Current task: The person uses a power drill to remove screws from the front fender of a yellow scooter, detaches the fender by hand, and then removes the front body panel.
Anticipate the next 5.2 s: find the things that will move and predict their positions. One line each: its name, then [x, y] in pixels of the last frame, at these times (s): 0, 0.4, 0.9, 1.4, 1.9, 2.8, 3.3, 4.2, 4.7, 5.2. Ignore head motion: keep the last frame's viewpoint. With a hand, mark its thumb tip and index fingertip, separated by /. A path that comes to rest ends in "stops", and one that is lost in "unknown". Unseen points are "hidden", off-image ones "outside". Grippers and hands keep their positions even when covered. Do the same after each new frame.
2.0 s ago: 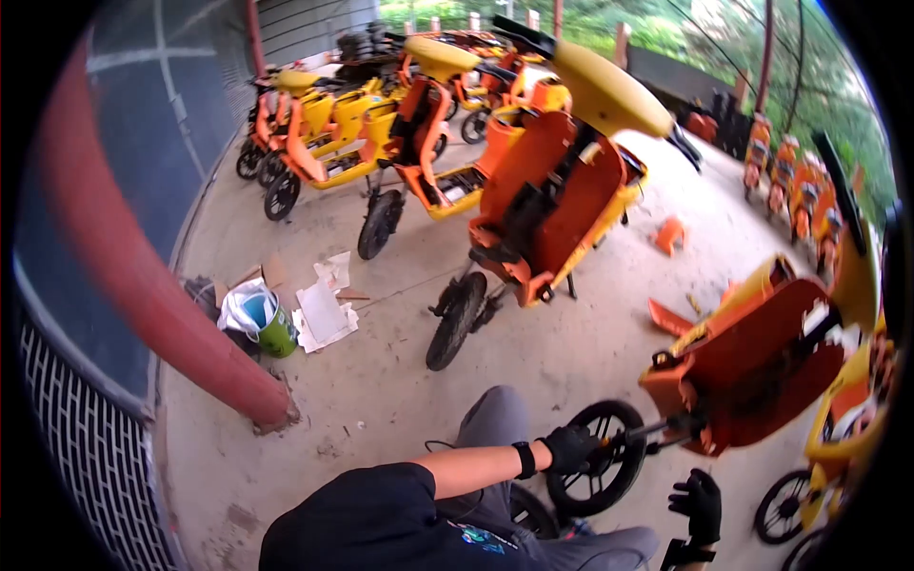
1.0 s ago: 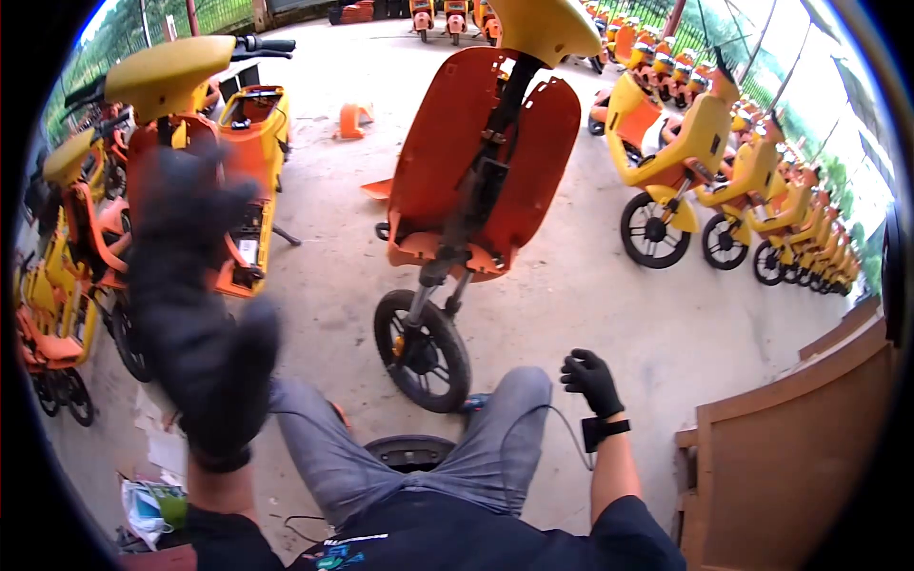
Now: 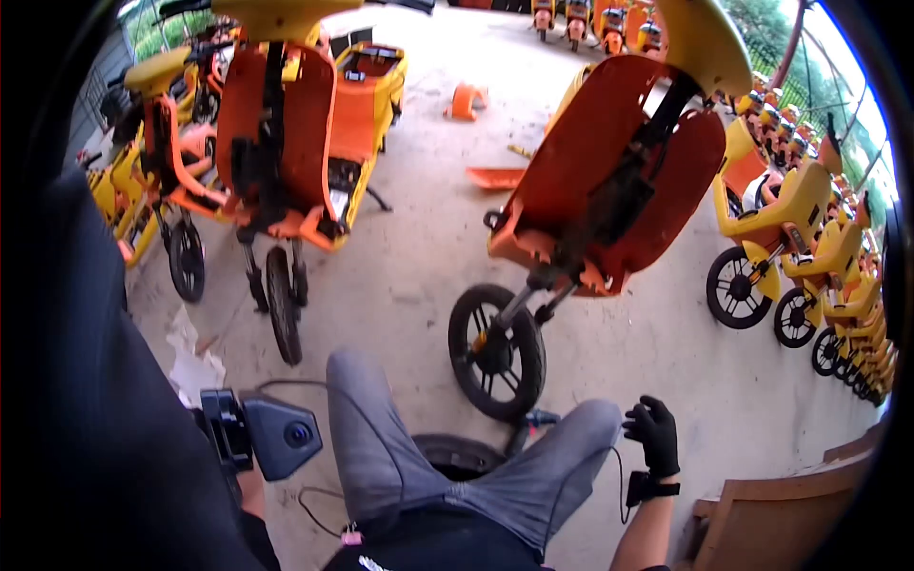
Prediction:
blue cordless power drill: [531, 423] [531, 423] [531, 423] [531, 423] [531, 423] [537, 417] [556, 412] [708, 448] [664, 451] [683, 434]
black plastic tub: [454, 457] [454, 457] [454, 457] [454, 457] [454, 457] [454, 457] [454, 457] [454, 457] [506, 481] [517, 481]
right hand: [639, 404]/[639, 396] [639, 399]/[639, 390] [636, 397]/[634, 388] [628, 329]/[619, 330] [588, 389]/[584, 392] [514, 433]/[523, 427] [538, 423]/[556, 425] [697, 433]/[698, 421] [651, 433]/[651, 424] [665, 431]/[659, 422]

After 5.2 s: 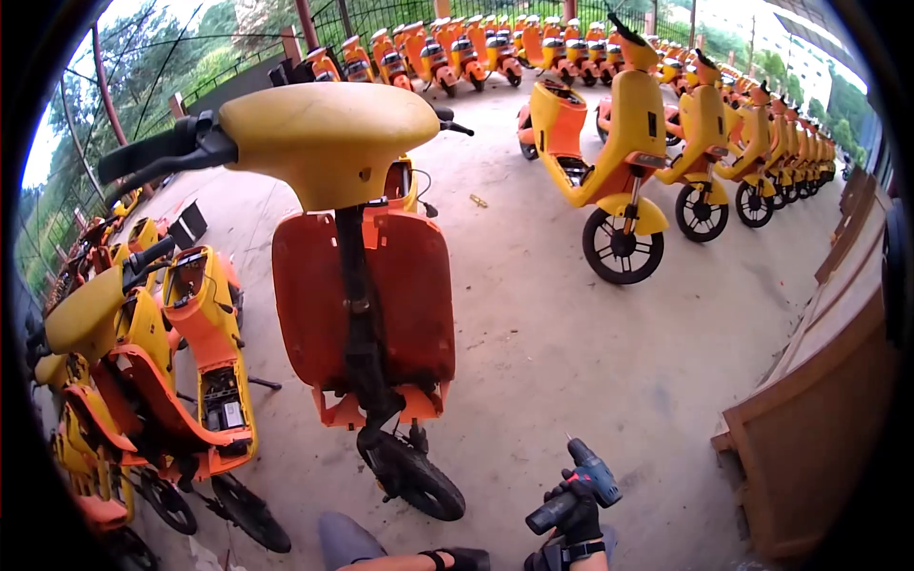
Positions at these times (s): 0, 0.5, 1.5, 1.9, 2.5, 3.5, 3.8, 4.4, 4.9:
blue cordless power drill: [588, 480] [720, 534] hidden hidden hidden [785, 266] [786, 245] [760, 203] [736, 171]
black plastic tub: [482, 565] [480, 568] [635, 477] [624, 412] [608, 345] [596, 293] [571, 303] [611, 245] [673, 323]
left hand: [493, 564]/[493, 550] outside/[490, 568] [673, 428]/[652, 402] [645, 374]/[616, 368] [612, 312]/[587, 310] [639, 281]/[622, 276] [581, 288]/[574, 286] [635, 207]/[629, 215] [677, 275]/[668, 270]
right hand: [573, 480]/[569, 470] [689, 550]/[683, 548] [764, 369]/[754, 371] [731, 347]/[721, 348] [758, 337]/[753, 340] [775, 307]/[775, 312] [781, 288]/[781, 293] [767, 234]/[768, 237] [743, 202]/[738, 200]

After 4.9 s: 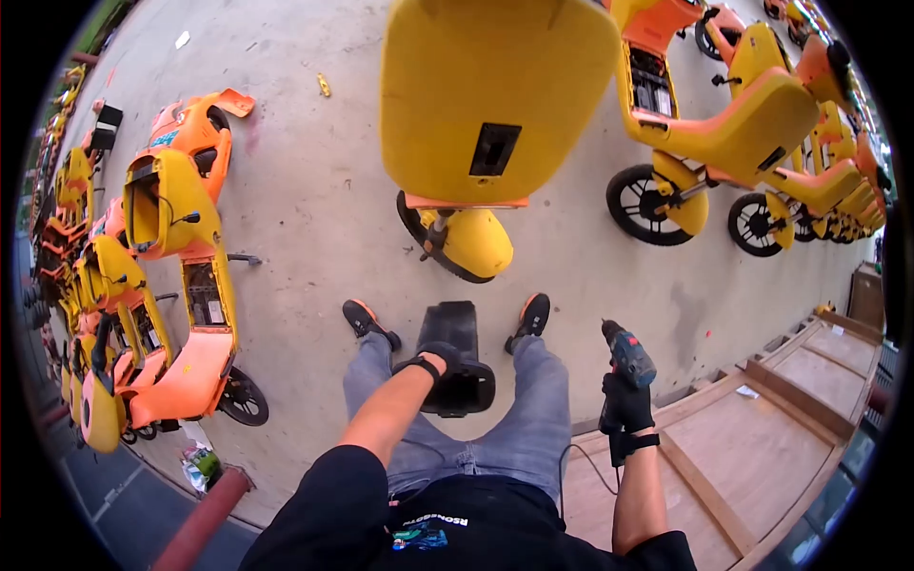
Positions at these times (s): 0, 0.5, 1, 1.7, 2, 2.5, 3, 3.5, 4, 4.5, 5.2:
blue cordless power drill: [628, 360] [570, 281] [566, 289] [658, 327] [717, 259] [705, 92] [694, 73] [693, 36] [705, 31] [710, 44] [697, 67]
black plastic tub: [454, 363] [463, 352] [481, 343] [458, 326] stops
left hand: [461, 344]/[462, 326] [484, 349]/[474, 346] [469, 341]/[468, 334] [452, 168]/[419, 121] [482, 70]/[435, 8] [535, 45]/outside [529, 41]/outside stops
right hand: [606, 376]/[612, 361] [547, 292]/[550, 280] [538, 302]/[544, 277] [628, 329]/[636, 293] [676, 268]/[682, 225] [667, 97]/[663, 75] [655, 82]/[654, 61] [680, 64]/[680, 41] [684, 59]/[678, 35] [687, 64]/[681, 52] [668, 79]/[663, 56]

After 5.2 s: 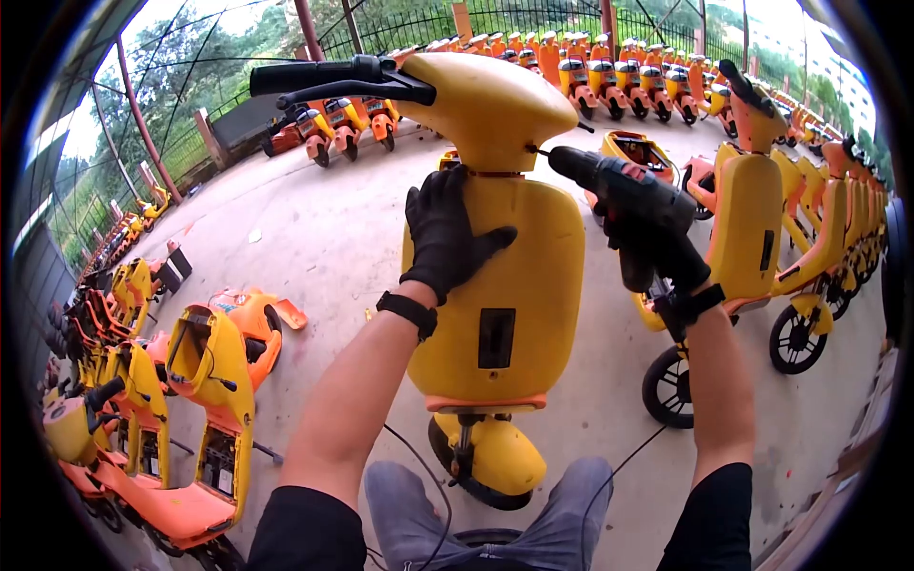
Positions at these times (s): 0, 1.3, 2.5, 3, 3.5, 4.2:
blue cordless power drill: [628, 190] [563, 495] [527, 511] [567, 493] [542, 494] [502, 498]
black plastic tub: [487, 538] [487, 538] [487, 538] [487, 538] [503, 566] outside
left hand: [505, 228]/[463, 165] [464, 441]/[479, 433] [432, 474]/[441, 475] [446, 470]/[453, 473] outside [461, 501]/[466, 480]
right hand: [611, 214]/[604, 200] [539, 509]/[534, 496] [509, 531]/[507, 520] [544, 501]/[547, 487] [518, 507]/[520, 491] [496, 526]/[496, 510]

